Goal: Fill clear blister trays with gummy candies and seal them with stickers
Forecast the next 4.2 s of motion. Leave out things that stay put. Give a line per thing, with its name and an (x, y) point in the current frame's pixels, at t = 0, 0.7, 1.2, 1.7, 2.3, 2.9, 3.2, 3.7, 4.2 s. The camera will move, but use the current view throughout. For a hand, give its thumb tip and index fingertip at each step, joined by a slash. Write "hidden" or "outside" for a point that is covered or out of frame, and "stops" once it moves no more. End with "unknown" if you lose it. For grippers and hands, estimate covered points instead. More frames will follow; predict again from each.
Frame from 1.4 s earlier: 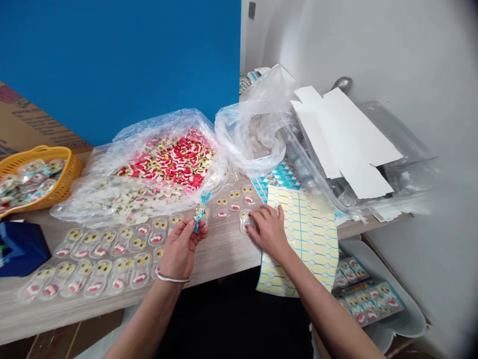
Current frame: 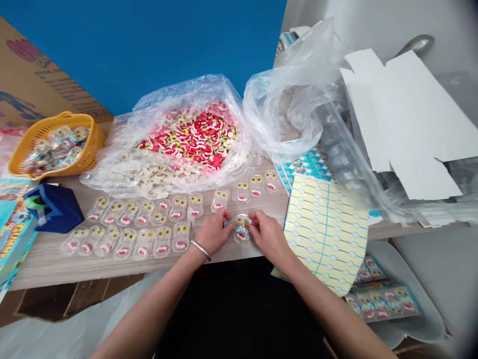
blue patterned sealing sticker: (242, 229) (220, 255) (204, 265) (224, 253) (230, 237) (242, 239) (238, 245) (206, 226) hidden
clear blister tray with gummy candies: (242, 228) (222, 253) (206, 263) (227, 255) (233, 236) (246, 237) (239, 241) (204, 224) hidden
left hand: (234, 225)/(230, 222) (216, 266)/(213, 272) (208, 265)/(208, 263) (227, 258)/(230, 260) (236, 239)/(230, 232) (230, 236)/(227, 236) (237, 235)/(235, 232) (199, 217)/(200, 218) (56, 133)/(48, 133)
right hand: (252, 225)/(250, 221) (229, 246)/(228, 241) (219, 258)/(218, 245) (234, 255)/(239, 255) (244, 229)/(243, 232) (251, 237)/(251, 239) (241, 239)/(244, 242) (225, 235)/(224, 231) unknown

